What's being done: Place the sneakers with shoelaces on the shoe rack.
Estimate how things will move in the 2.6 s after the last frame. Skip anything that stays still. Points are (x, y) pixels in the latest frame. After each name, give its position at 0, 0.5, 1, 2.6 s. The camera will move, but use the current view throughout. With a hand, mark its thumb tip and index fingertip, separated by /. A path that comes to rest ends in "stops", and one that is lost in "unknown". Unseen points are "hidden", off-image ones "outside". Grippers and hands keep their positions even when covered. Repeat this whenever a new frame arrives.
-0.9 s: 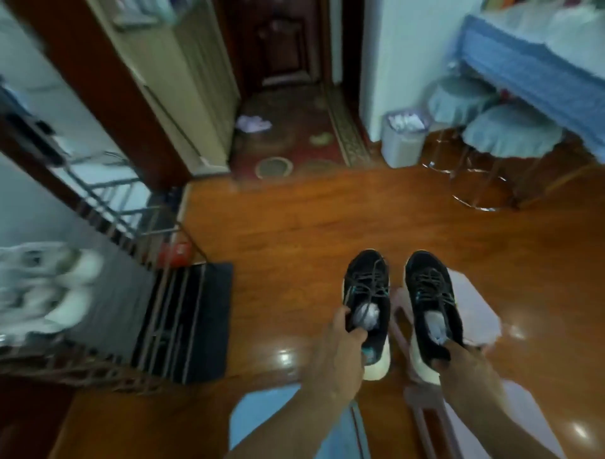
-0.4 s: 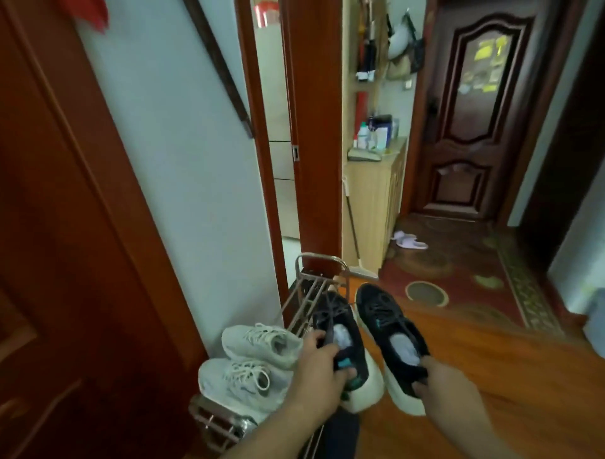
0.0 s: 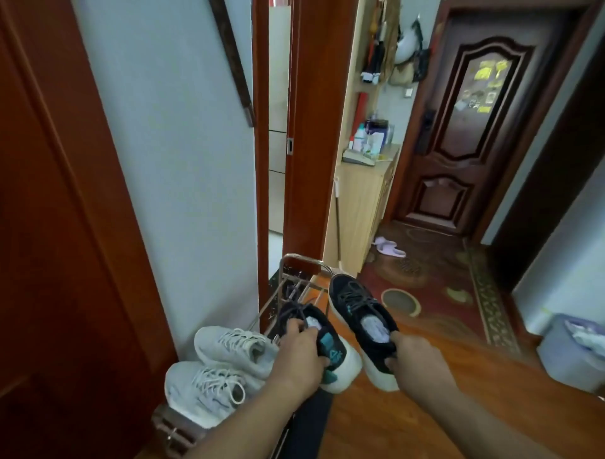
black sneaker with white sole: (318, 341) (282, 312) (280, 312) hidden
black sneaker with white sole: (367, 326) (307, 290) (293, 291) hidden
left hand: (327, 355)/(320, 335) (302, 328)/(296, 310) (310, 321)/(303, 304) outside
right hand: (389, 355)/(389, 351) (326, 302)/(321, 294) (318, 301)/(308, 286) outside

